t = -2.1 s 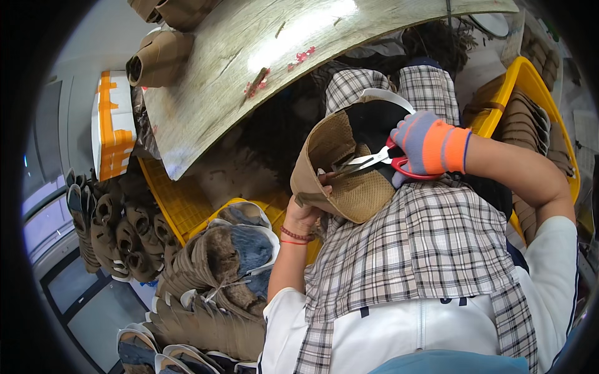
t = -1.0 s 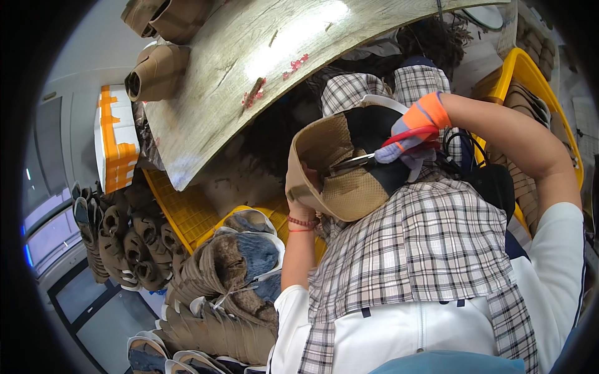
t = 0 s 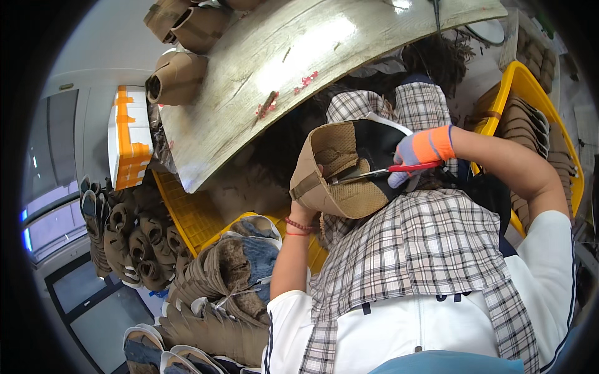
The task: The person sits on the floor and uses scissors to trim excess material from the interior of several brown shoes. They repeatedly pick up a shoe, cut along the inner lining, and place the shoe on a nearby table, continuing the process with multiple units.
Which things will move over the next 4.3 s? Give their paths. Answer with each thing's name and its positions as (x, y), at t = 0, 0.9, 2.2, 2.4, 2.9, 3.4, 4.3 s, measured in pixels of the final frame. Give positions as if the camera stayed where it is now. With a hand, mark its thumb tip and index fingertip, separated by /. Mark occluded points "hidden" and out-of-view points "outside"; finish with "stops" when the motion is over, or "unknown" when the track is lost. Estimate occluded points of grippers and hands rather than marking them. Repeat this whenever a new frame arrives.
red-handled scissors: (386, 171) (390, 141) (434, 117) (392, 135) (378, 144) (383, 142) (386, 141)
brown shoe upper: (346, 166) outside hidden hidden hidden hidden hidden
brown shoe upper: (178, 79) (178, 79) (314, 153) (354, 165) stops
left hand: (321, 174)/(316, 158) outside (246, 195)/(259, 179) (293, 189)/(311, 177) (317, 171)/(316, 156) stops
right hand: (403, 186)/(407, 171) (408, 163)/(392, 161) (424, 111)/(419, 90) (407, 140)/(402, 123) (394, 143)/(388, 129) (400, 143)/(393, 128) (401, 142)/(396, 129)

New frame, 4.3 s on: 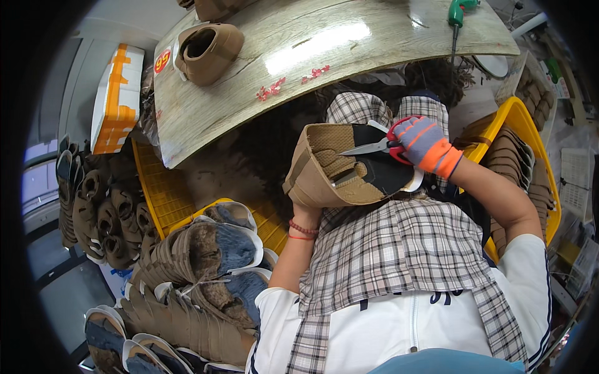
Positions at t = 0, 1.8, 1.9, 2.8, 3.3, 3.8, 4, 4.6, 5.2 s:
red-handled scissors: (384, 146) (398, 168) (399, 166) (362, 170) (383, 166) (379, 170) (366, 175) (363, 177) (365, 157)
left hand: (313, 167)/(309, 152) (320, 199)/(313, 186) (320, 199)/(315, 185) (315, 195)/(316, 188) (316, 197)/(316, 183) (319, 201)/(319, 186) (318, 201)/(317, 186) (316, 200)/(313, 185) (292, 163)/(292, 167)
right hand: (398, 150)/(396, 136) (411, 174)/(408, 159) (411, 173)/(409, 157) (382, 170)/(380, 158) (398, 179)/(397, 154) (392, 192)/(400, 161) (381, 200)/(388, 164) (374, 202)/(392, 176) (355, 161)/(393, 175)

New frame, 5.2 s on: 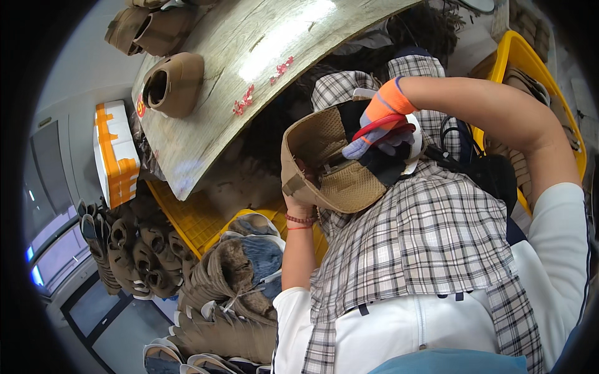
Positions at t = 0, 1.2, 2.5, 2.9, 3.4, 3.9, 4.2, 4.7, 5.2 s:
red-handled scissors: (360, 142) (355, 145) (389, 127) (403, 120) hidden hidden outside (476, 6) (474, 33)
brown shoe upper: (342, 157) (341, 157) hidden hidden hidden hidden hidden hidden outside
right hand: (349, 152)/(397, 152) (342, 158)/(390, 156) (395, 139)/(402, 133) (399, 135)/(406, 123) unknown

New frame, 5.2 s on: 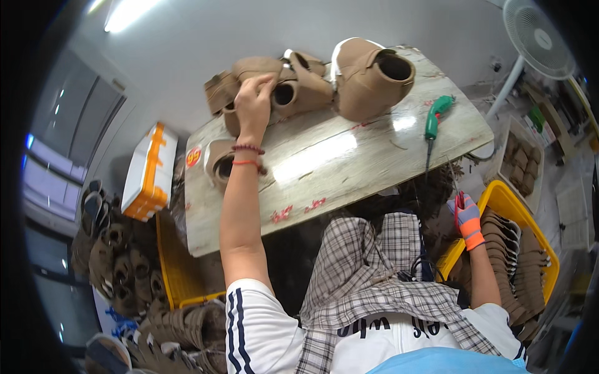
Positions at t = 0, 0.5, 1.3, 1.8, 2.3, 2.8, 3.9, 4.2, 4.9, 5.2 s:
red-handled scissors: (458, 192) (444, 201) (382, 250) (369, 263) (372, 262) (371, 264) (367, 286) (369, 284) (346, 278) (329, 277)
brown shoe upper: (223, 165) (233, 168) (337, 272) (336, 279) (336, 280) (336, 281) (334, 278) (334, 277) (326, 283) (323, 286)
left hand: (267, 84)/(268, 79) (224, 171)/(216, 160) (300, 287)/(310, 281) (313, 279)/(313, 268) (313, 279)/(315, 270) (315, 280)/(316, 271) (313, 301)/(309, 291) (314, 300)/(311, 290) (308, 305)/(310, 299) (309, 305)/(311, 298)
right hand: (450, 203)/(456, 198) (435, 212)/(441, 206) (394, 256)/(396, 240) (379, 267)/(376, 255) (383, 267)/(380, 254) (381, 268)/(378, 255) (378, 289)/(377, 278) (380, 284)/(377, 273) (363, 271)/(361, 262) (345, 278)/(346, 266)

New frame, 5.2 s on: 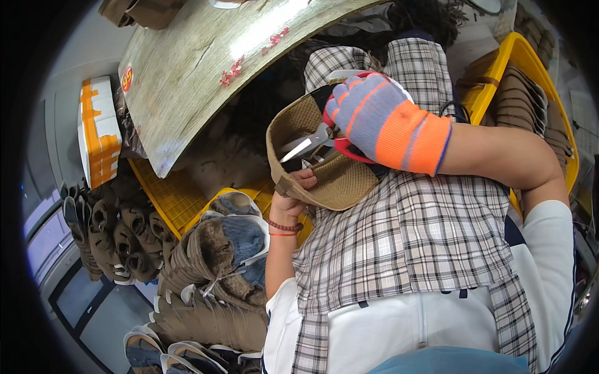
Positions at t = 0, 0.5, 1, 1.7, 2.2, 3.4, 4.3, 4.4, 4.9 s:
red-handled scissors: (323, 137) (342, 149) (359, 132) (372, 141) (352, 154) (345, 135) (386, 103) stops
brown shoe upper: (321, 150) (328, 148) (332, 143) (335, 148) (332, 145) (331, 146) hidden hidden hidden
left hand: (309, 180)/(310, 170) (310, 180)/(309, 171) (311, 179)/(310, 168) (314, 181)/(312, 164) (314, 180)/(311, 168) (275, 151)/(283, 143) unknown
right hand: (348, 133)/(345, 115) (360, 136)/(358, 128) (381, 136)/(379, 118) (395, 147)/(396, 128) (366, 181)/(384, 145) (336, 151)/(386, 139) (395, 121)/(395, 125) (392, 117)/(393, 125) (394, 121)/(378, 119)

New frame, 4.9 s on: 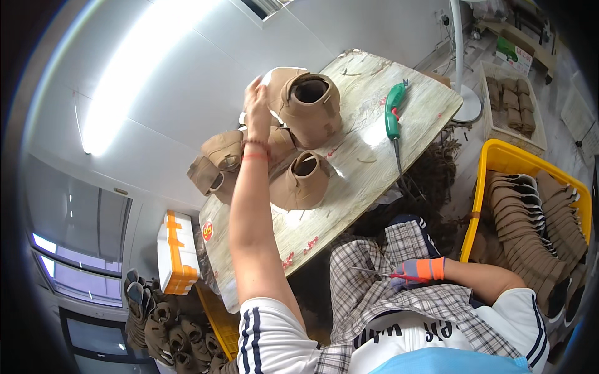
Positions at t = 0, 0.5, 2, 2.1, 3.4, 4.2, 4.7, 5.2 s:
red-handled scissors: (388, 275) (403, 263) (375, 275) (373, 276) (382, 300) (355, 310) (380, 293) (377, 298)
brown shoe upper: (301, 182) (267, 220) (345, 310) stops
left hand: (280, 98)/(275, 91) (256, 222)/(261, 208) (328, 316)/(330, 305) (328, 316)/(330, 305) (343, 332)/(338, 324) (342, 331)/(341, 325) stops
right hand: (394, 286)/(385, 286) (396, 274)/(398, 267) (387, 278)/(380, 268) (385, 279)/(377, 269) (393, 298)/(386, 288) (364, 302)/(361, 295) (392, 296)/(386, 280) (391, 300)/(392, 285)

